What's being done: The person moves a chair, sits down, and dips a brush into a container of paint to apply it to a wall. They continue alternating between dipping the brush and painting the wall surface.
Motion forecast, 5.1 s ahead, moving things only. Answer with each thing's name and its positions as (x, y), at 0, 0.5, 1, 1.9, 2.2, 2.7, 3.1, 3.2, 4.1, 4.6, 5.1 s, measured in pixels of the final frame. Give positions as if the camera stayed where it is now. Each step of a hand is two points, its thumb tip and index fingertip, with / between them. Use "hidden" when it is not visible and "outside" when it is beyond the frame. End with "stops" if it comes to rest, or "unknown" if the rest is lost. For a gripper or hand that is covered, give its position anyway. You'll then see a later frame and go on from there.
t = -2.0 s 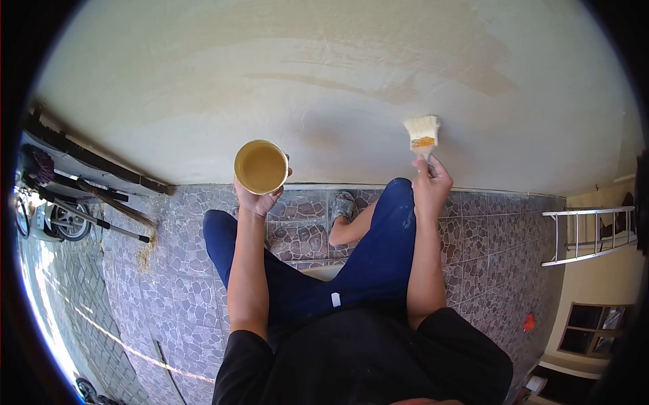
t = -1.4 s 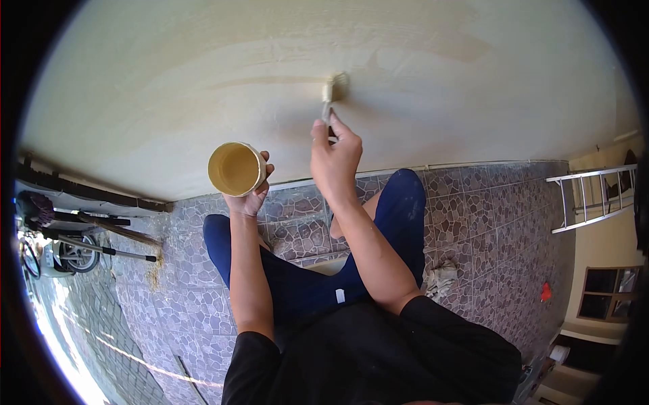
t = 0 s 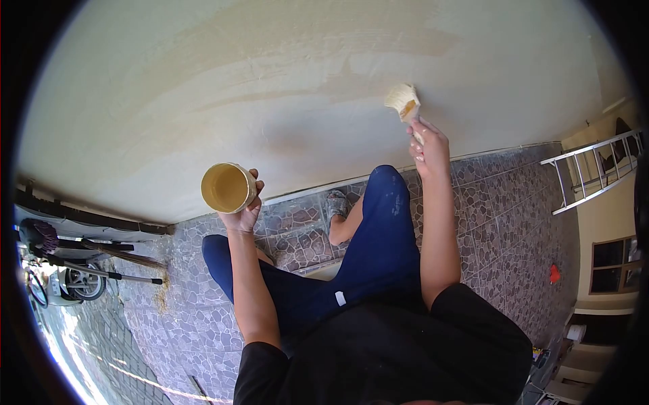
cream plastic paint cup: (228, 188) (189, 220) (179, 231) (217, 203) (217, 196) (223, 199) (216, 193) (218, 192) (193, 213) (192, 215) (204, 205)
paintbrush with red-tipped handle: (409, 110) (314, 115) (273, 169) (333, 174) (351, 154) (336, 176) (361, 140) (376, 142) (378, 139) (313, 135) (290, 130)
left hand: (216, 184)/(236, 167) (180, 220)/(192, 199) (171, 228)/(181, 205) (206, 198)/(223, 177) (207, 189)/(225, 168) (210, 188)/(230, 166) (208, 185)/(226, 164) (208, 185)/(225, 164) (183, 211)/(198, 189) (181, 214)/(194, 190) (190, 205)/(205, 186)
right hand: (413, 121)/(409, 115) (303, 127)/(304, 125) (276, 177)/(278, 171) (333, 179)/(333, 179) (352, 168)/(353, 171) (340, 176)/(338, 175) (369, 159)/(363, 158) (373, 161)/(378, 151) (370, 157)/(379, 144) (320, 155)/(321, 137) (306, 153)/(310, 129)

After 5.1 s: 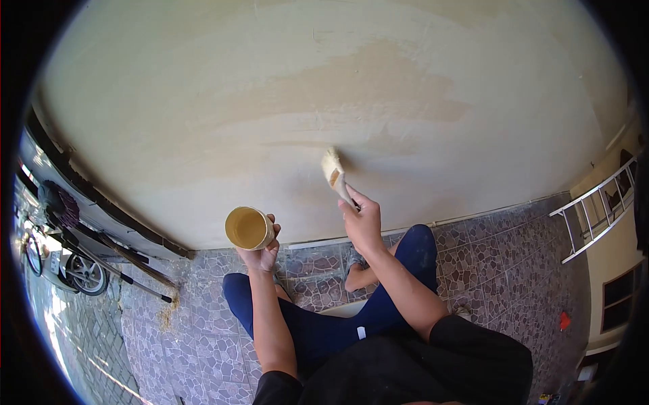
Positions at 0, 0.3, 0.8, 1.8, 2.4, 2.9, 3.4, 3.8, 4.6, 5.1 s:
cream plastic paint cup: (249, 228) (255, 226) (254, 228) (261, 226) (252, 229) (257, 225) (245, 222) (250, 222) (268, 236) (272, 232)
paintbrush with red-tipped handle: (336, 176) (347, 117) (376, 101) (472, 44) (331, 100) (394, 81) (259, 125) (314, 173) (330, 210) (294, 245)
right hand: (347, 196)/(352, 177) (364, 138)/(358, 126) (390, 122)/(384, 113) (473, 81)/(481, 70) (344, 128)/(345, 109) (409, 103)/(404, 106) (274, 152)/(279, 139) (341, 186)/(334, 190) (354, 226)/(353, 214) (324, 258)/(323, 245)

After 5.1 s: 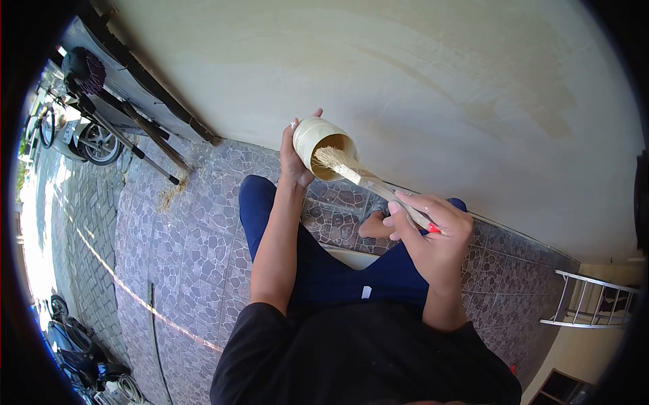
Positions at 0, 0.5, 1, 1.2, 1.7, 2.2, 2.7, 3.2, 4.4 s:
cream plastic paint cup: (323, 148) (321, 147) (317, 152) (318, 153) (319, 159) (321, 156) (332, 153) (332, 154) (336, 144)
paintbrush with red-tipped handle: (363, 178) (344, 175) (326, 172) (326, 170) (326, 181) (329, 169) (350, 148) (337, 150) (378, 136)
left hand: (291, 120)/(320, 111) (290, 120)/(320, 112) (289, 120)/(323, 113) (291, 121)/(322, 113) (297, 124)/(327, 119) (302, 125)/(330, 122) (306, 123)/(336, 124) (307, 124)/(332, 127) (308, 126)/(328, 131)
right hand: (393, 209)/(398, 194) (354, 213)/(356, 195) (337, 198)/(340, 193) (336, 194)/(338, 186) (332, 192)/(341, 191) (339, 176)/(347, 169) (362, 145)/(368, 146) (340, 146)/(353, 141) (405, 121)/(407, 127)

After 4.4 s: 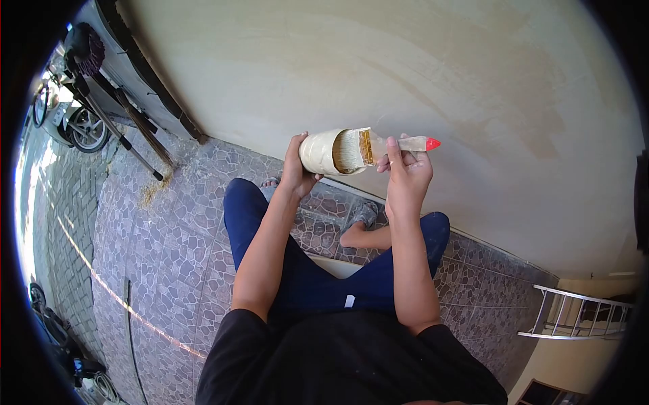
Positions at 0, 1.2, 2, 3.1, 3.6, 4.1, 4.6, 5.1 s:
cream plastic paint cup: (329, 152) (325, 142) (310, 134) (302, 136) (301, 131) (296, 128) (291, 130) (294, 133)
paintbrush with red-tipped handle: (373, 148) (382, 123) outside (470, 27) (491, 34) outside outside (546, 99)
left hand: (303, 132)/(322, 139) (300, 131)/(319, 136) (286, 128)/(308, 127) (280, 124)/(300, 124) (275, 122)/(299, 118) (274, 124)/(304, 118) (274, 128)/(302, 120) (276, 129)/(303, 123)
right hand: (401, 135)/(402, 141) (400, 130)/(395, 130) outside (469, 47)/(471, 41) (494, 50)/(496, 46) outside outside (546, 105)/(545, 102)

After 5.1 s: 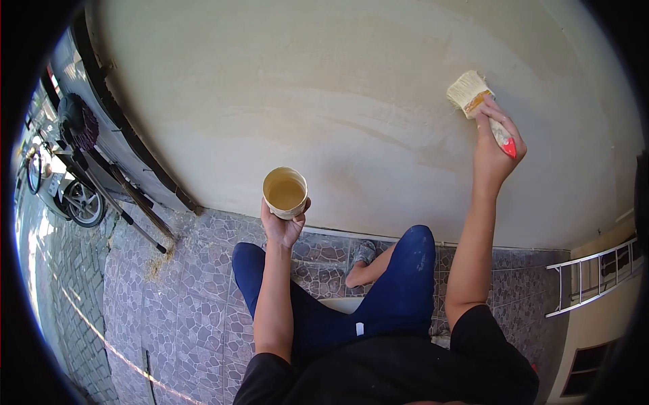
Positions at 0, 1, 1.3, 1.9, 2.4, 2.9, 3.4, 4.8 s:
paintbrush with red-tipped handle: (480, 104) (334, 28) (428, 58) (365, 8) (530, 94) outside (511, 79) (529, 78)
right hand: (480, 109)/(479, 107) (337, 37)/(329, 34) (430, 67)/(430, 62) (371, 13)/(362, 6) (525, 96)/(520, 91) (269, 36)/(265, 42) (515, 86)/(516, 80) (523, 79)/(519, 76)

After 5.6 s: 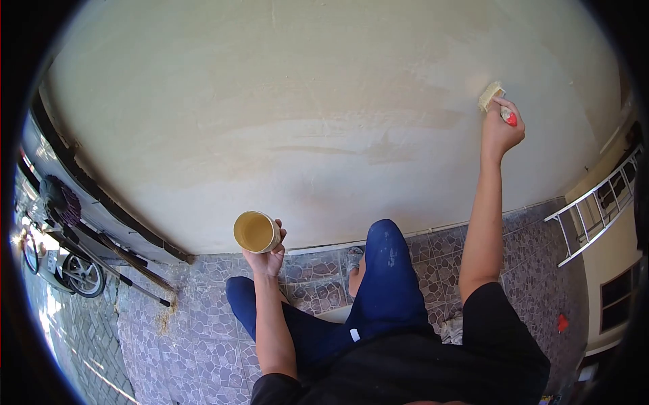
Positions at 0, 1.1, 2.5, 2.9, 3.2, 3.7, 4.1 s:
cream plastic paint cup: (257, 232) (266, 229) (284, 228) (281, 225) (307, 222) (302, 222) (300, 228)
paintbrush with red-tipped handle: (498, 103) (454, 84) (502, 91) (441, 50) (485, 67) (426, 48) (494, 87)
left hand: (244, 229)/(262, 216) (257, 224)/(276, 211) (273, 222)/(292, 211) (275, 218)/(294, 207) (297, 214)/(318, 205) (295, 214)/(316, 205) (291, 219)/(311, 209)
right hand: (490, 96)/(489, 97) (447, 89)/(442, 87) (505, 90)/(505, 90) (438, 60)/(433, 57) (491, 69)/(491, 67) (417, 59)/(412, 58) (497, 90)/(497, 88)

